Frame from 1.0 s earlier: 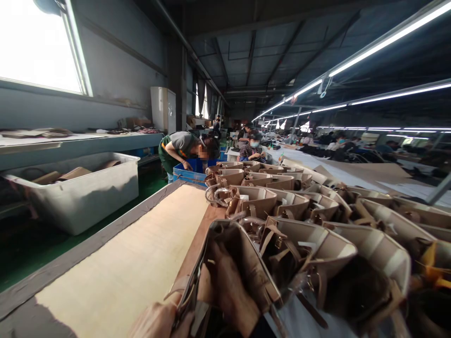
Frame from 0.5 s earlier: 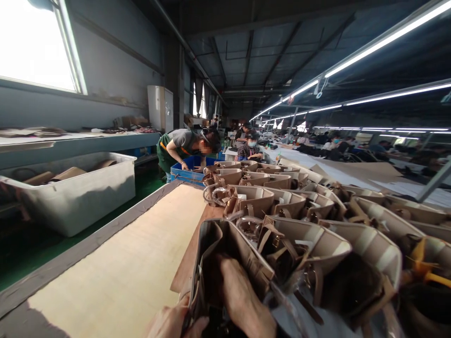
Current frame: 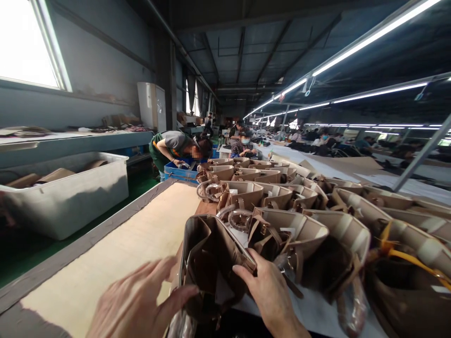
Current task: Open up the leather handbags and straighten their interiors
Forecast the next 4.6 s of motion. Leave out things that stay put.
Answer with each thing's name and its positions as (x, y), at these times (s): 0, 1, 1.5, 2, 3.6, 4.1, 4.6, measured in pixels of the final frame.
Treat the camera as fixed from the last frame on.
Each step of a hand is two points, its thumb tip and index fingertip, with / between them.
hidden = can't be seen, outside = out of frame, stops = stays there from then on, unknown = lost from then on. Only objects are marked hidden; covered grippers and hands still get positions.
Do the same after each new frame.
brown leather handbag: (215, 270) (224, 272) (218, 271) (219, 266) (215, 261) (219, 260) (214, 269)
left hand: (198, 270)/(189, 244) (218, 234)/(235, 217) (211, 229)/(226, 228) (211, 231)/(224, 229) (213, 231)/(226, 226) (213, 220)/(216, 224) (208, 221)/(207, 220)
right hand: (241, 264)/(243, 253) (261, 275)/(258, 271) (265, 262)/(266, 270) (255, 249)/(251, 251) (227, 222)/(225, 224) (224, 219)/(222, 224) (223, 227)/(225, 229)

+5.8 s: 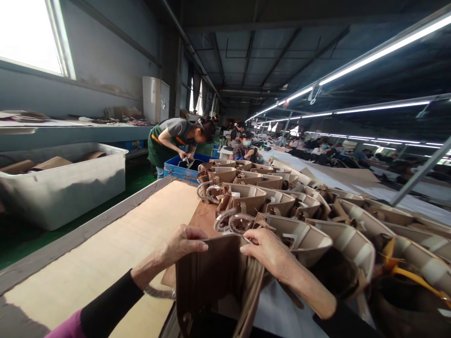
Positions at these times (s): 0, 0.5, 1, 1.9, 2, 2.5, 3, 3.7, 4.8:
brown leather handbag: (217, 289) (220, 292) (221, 283) (224, 286) (228, 284) (226, 283) (222, 280) (224, 280) (227, 282)
left hand: (208, 248)/(209, 249) (210, 252)/(210, 252) (213, 238)/(211, 232) (210, 238)/(214, 246) (213, 236)/(216, 243) (215, 225)/(217, 234) (211, 238)/(215, 238) (211, 246)/(218, 247) (214, 245)/(219, 250)
right hand: (246, 248)/(251, 253) (246, 250)/(243, 254) (247, 242)/(243, 250) (256, 245)/(247, 251) (258, 243)/(250, 249) (259, 239)/(251, 240) (254, 241)/(247, 247) (254, 238)/(247, 245) (253, 238)/(248, 243)

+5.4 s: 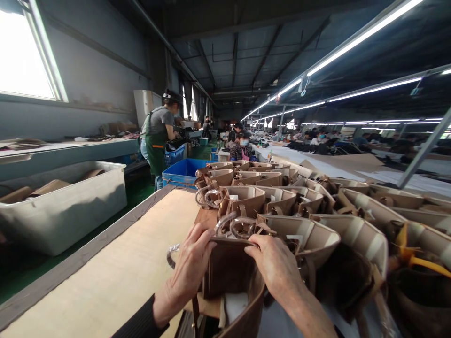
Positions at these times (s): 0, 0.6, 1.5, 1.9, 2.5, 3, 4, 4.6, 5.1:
brown leather handbag: (230, 293) (222, 287) (219, 292) (220, 300) outside (215, 305) (203, 300) (210, 294) (219, 306)
left hand: (210, 240)/(217, 240) (208, 243)/(209, 246) (208, 242)/(211, 248) (208, 245)/(209, 248) (211, 259)/(217, 272) (183, 270)/(184, 249) (191, 240)/(197, 238) (173, 247)/(189, 250) (194, 255)/(209, 240)
right hand: (252, 248)/(250, 255) (236, 240)/(239, 251) (212, 240)/(216, 249) (213, 242)/(216, 253) (208, 278)/(205, 274) (269, 263)/(259, 248) (239, 312)/(251, 276) (247, 281)/(232, 272) (244, 278)/(232, 263)

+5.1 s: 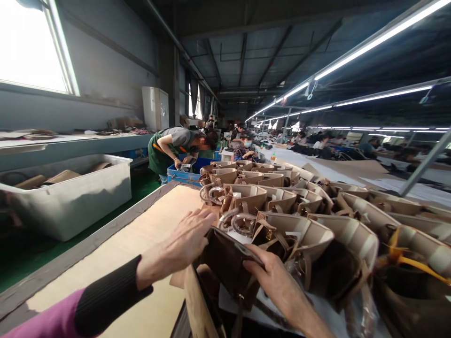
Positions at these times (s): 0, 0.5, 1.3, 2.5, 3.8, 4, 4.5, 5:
brown leather handbag: (224, 282) (227, 283) (238, 283) (231, 276) (235, 268) (235, 268) (231, 273) (230, 269)
left hand: (203, 240)/(216, 228) (228, 238)/(238, 242) (235, 249)/(251, 255) (227, 235)/(237, 230) (229, 238)/(226, 240) (227, 230)/(223, 231) stops
right hand: (246, 261)/(235, 248) (251, 258)/(239, 239) (255, 258)/(240, 232) (250, 249)/(244, 247) (258, 252)/(256, 261) (259, 254)/(255, 258) (254, 259)/(252, 250) (253, 245)/(254, 254)

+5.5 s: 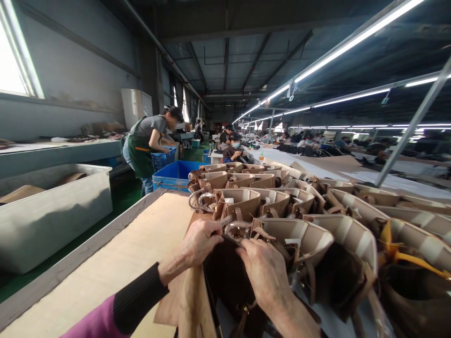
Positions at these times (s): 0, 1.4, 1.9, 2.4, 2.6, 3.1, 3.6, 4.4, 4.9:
brown leather handbag: (225, 291) (218, 285) (222, 294) (224, 298) (225, 297) (223, 295) (218, 291) (221, 295) (214, 292)
left hand: (221, 240)/(216, 244) (210, 242)/(217, 241) (214, 236)/(221, 238) (213, 237)/(216, 238) (213, 237)/(216, 240) (219, 239)/(225, 241) (220, 265)/(221, 235) (188, 262)/(194, 257) (186, 252)/(192, 252)
right hand: (242, 249)/(240, 253) (222, 234)/(219, 238) (228, 238)/(228, 240) (267, 275)/(266, 279) (263, 268)/(268, 284) (244, 265)/(244, 256) (234, 240)/(228, 237) (251, 262)/(260, 275) (236, 251)/(229, 255)

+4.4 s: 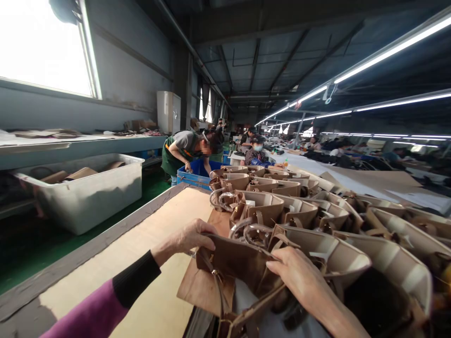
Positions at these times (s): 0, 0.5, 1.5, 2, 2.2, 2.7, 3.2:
brown leather handbag: (243, 286) (236, 282) (240, 277) (241, 285) (242, 286) (241, 284) (238, 283)
left hand: (214, 250)/(218, 247) (213, 241)/(217, 242) (215, 233)/(225, 235) (232, 238)/(240, 240) (238, 238)/(240, 240) (239, 237)/(240, 242) (214, 231)/(215, 236)
right hand: (274, 264)/(282, 278) (259, 250)/(252, 252) (260, 247)/(253, 251) (260, 250)/(254, 253) (259, 248)/(255, 253) (243, 239)/(241, 244) (244, 239)/(247, 250)

